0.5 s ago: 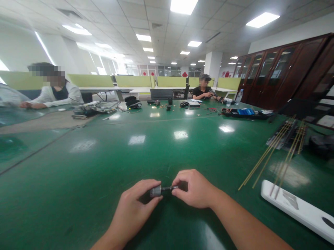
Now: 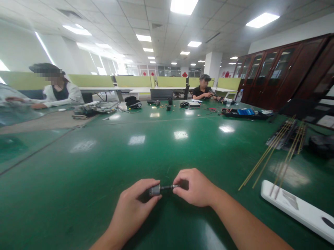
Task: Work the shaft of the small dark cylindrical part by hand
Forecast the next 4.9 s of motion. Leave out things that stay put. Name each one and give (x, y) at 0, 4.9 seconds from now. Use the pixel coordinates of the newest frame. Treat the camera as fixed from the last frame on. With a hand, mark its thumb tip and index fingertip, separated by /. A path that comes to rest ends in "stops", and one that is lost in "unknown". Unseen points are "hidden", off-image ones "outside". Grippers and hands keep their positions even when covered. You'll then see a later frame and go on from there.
right hand: (175, 191)/(174, 189) (190, 215)/(171, 197)

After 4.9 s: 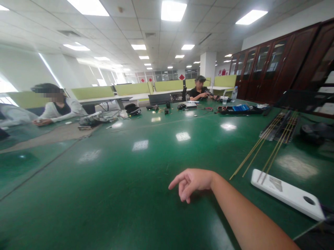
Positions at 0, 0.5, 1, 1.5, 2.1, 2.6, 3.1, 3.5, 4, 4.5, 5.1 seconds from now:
small dark cylindrical part with shaft: hidden (127, 185) (158, 188) (160, 187) (161, 187) (162, 187) (162, 187) (162, 187) (162, 187) stops
right hand: (184, 203)/(168, 190) (184, 201)/(169, 190) (174, 194)/(169, 180) (171, 197)/(168, 186) (171, 193)/(168, 187) (170, 192)/(168, 188) (169, 192)/(167, 190) (169, 190)/(167, 190) (169, 190)/(167, 190) (170, 189)/(168, 190) (170, 186)/(169, 189)

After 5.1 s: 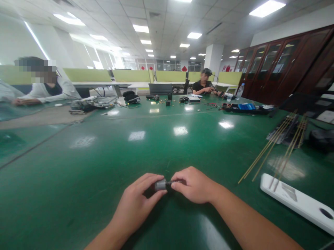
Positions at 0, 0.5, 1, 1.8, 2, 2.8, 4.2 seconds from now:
right hand: (173, 186)/(171, 189) (173, 187)/(172, 189) (173, 187)/(173, 189) (175, 186)/(176, 189) (175, 185)/(175, 188) (177, 184)/(177, 186) (179, 182)/(179, 185)

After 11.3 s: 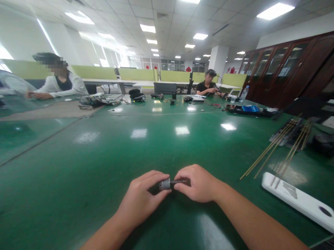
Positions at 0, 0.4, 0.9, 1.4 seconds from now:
small dark cylindrical part with shaft: (166, 184) (165, 182) (163, 182) (161, 180)
left hand: (168, 188)/(171, 179) (166, 187)/(169, 178) (165, 185)/(167, 177) (163, 184)/(165, 175)

